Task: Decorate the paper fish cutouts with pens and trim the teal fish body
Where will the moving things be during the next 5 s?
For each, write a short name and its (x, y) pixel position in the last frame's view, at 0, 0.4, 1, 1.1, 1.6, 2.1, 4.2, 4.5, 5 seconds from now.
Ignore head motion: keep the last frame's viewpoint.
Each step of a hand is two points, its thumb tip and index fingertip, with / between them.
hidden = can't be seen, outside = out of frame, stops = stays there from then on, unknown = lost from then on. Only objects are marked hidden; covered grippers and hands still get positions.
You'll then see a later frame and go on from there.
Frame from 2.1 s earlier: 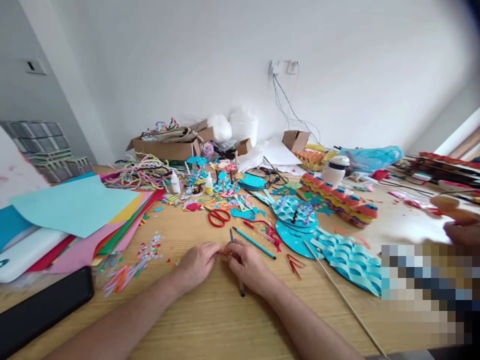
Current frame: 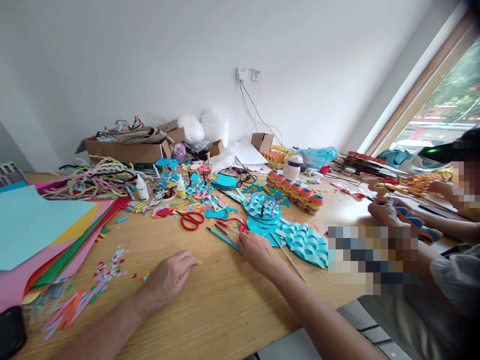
teal paper fish body with wavy strips: (305, 244) (305, 244) (305, 244) (305, 244) (305, 244) (304, 249) (229, 228) (200, 228) (186, 224)
left hand: (187, 265)/(200, 268) (187, 266)/(199, 268) (201, 261)/(208, 259) (217, 275)/(225, 268) (296, 293)/(286, 269) (295, 286)/(286, 260) (198, 216)/(215, 217) (188, 229)/(193, 218) (167, 232)/(174, 224)
right hand: (238, 240)/(239, 245) (238, 239)/(237, 239) (321, 229)/(318, 229) (323, 227)/(320, 231) (306, 225)/(307, 225) (305, 226)/(311, 234) (252, 215)/(254, 216) (225, 213)/(226, 215) (213, 209)/(214, 211)

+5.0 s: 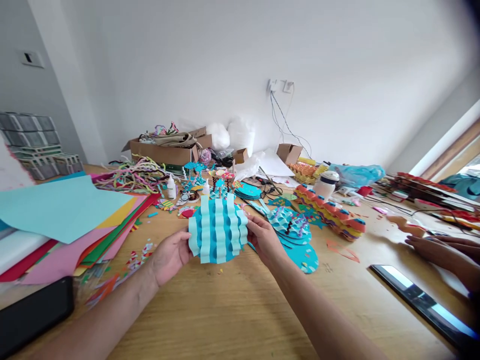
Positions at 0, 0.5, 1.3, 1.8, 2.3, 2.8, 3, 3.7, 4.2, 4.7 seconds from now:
teal paper fish body with wavy strips: (217, 230) (209, 219) (195, 225) (198, 224) (199, 229) (209, 229) (214, 231) (209, 220) (204, 211) (203, 207)
left hand: (195, 234)/(202, 227) (181, 224)/(192, 216) (170, 218)/(182, 211) (170, 217)/(183, 213) (175, 220)/(182, 215) (185, 229)/(189, 225) (190, 235)/(194, 228) (187, 230)/(190, 222) stops
right hand: (242, 219)/(241, 221) (232, 222)/(234, 222) (219, 236)/(216, 236) (220, 236)/(218, 235) (222, 236)/(222, 233) (237, 225)/(235, 225) (240, 223)/(239, 223) (238, 225)/(236, 228) (225, 238)/(223, 234) (220, 238)/(218, 233)

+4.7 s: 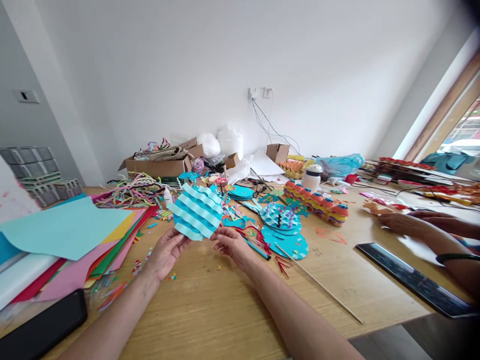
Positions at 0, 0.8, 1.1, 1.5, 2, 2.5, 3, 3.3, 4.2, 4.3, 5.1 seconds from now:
teal paper fish body with wavy strips: (197, 212) (193, 210) (193, 210) (194, 210) (193, 209) (195, 209) (194, 202) (190, 204) (175, 201) (175, 201) (206, 222)
red-handled scissors: hidden (208, 232) (208, 232) (208, 232) (208, 232) (208, 232) (208, 232) (208, 230) (207, 228) (207, 228) (250, 209)
left hand: (187, 235)/(185, 228) (187, 234)/(185, 228) (187, 234)/(184, 229) (187, 233)/(184, 228) (187, 234)/(184, 229) (187, 233)/(185, 228) (183, 230)/(183, 224) (179, 228)/(180, 222) (168, 223)/(165, 217) (168, 222)/(166, 217) (186, 234)/(191, 228)
right hand: (215, 237)/(213, 234) (218, 233)/(212, 231) (209, 239)/(201, 230) (208, 241)/(200, 233) (213, 226)/(213, 227) (212, 224)/(212, 226) (209, 219)/(212, 223) (204, 221)/(208, 225) (208, 229)/(207, 225) (208, 227)/(206, 224) (240, 207)/(241, 211)

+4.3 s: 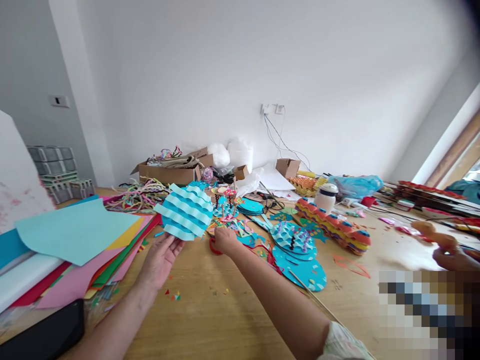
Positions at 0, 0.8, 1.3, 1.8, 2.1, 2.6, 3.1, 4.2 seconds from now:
teal paper fish body with wavy strips: (186, 212) (218, 238) (221, 251) (225, 238) (231, 232) (224, 234) (208, 249) (195, 241)
red-handled scissors: (215, 243) (266, 229) (262, 237) (266, 241) (266, 243) (258, 250) (260, 272) (260, 266)
left hand: (178, 234)/(176, 229) (196, 250)/(201, 244) (197, 253)/(203, 246) (187, 239)/(185, 226) (206, 258)/(223, 251) (212, 246)/(217, 251) (193, 243)/(190, 235) (177, 248)/(181, 234)
right hand: (216, 242)/(214, 238) (255, 225)/(255, 229) (251, 238)/(250, 236) (252, 236)/(251, 231) (254, 236)/(255, 234) (245, 239)/(249, 241) (248, 270)/(257, 278) (237, 263)/(244, 256)

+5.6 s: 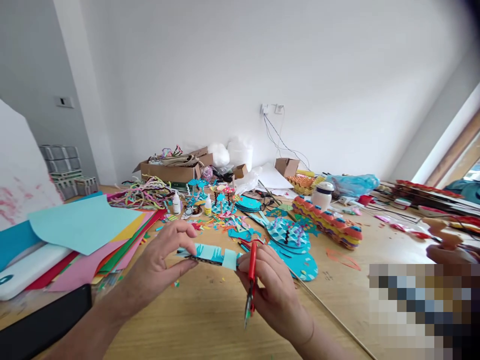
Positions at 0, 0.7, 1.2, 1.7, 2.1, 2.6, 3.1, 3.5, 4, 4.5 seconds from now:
teal paper fish body with wavy strips: (211, 256) (206, 250) (207, 250) (210, 256) (211, 259) (212, 263) (213, 265) stops
red-handled scissors: (251, 279) (260, 254) (247, 255) (247, 257) (247, 260) (248, 264) stops
left hand: (195, 258)/(196, 256) (190, 237)/(182, 236) (189, 237)/(182, 235) (192, 240)/(185, 241) (195, 243)/(189, 243) (197, 245)/(189, 245) (197, 245)/(189, 246) (198, 246)/(190, 246) (197, 247)/(190, 246) (200, 250)/(192, 250)
right hand: (246, 269)/(239, 279) (252, 252)/(258, 252) (246, 260)/(246, 250) (247, 263)/(247, 251) (245, 264)/(246, 254) (246, 268)/(250, 262) (247, 269)/(255, 269) (247, 270)/(257, 272) (247, 271)/(255, 269) (245, 273)/(250, 267)

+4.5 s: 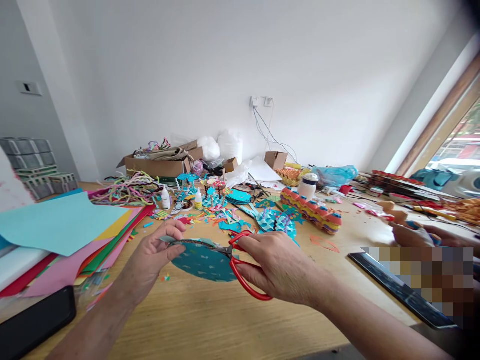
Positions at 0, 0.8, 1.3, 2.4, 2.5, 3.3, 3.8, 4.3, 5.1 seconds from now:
teal paper fish body with wavy strips: (203, 261) (202, 261) (201, 261) (203, 261) (202, 261) (192, 258) (191, 260) stops
left hand: (188, 243)/(180, 244) (186, 242)/(179, 242) (186, 243)/(179, 245) (189, 242)/(182, 244) (187, 242)/(180, 243) (169, 237)/(163, 232) stops
right hand: (234, 263)/(239, 256) (236, 261)/(245, 263) (236, 263)/(241, 259) (238, 262)/(247, 266) (240, 259)/(248, 265) (238, 264)/(238, 256) (235, 266)/(236, 254) (236, 270)/(240, 259) (239, 266)/(249, 268)

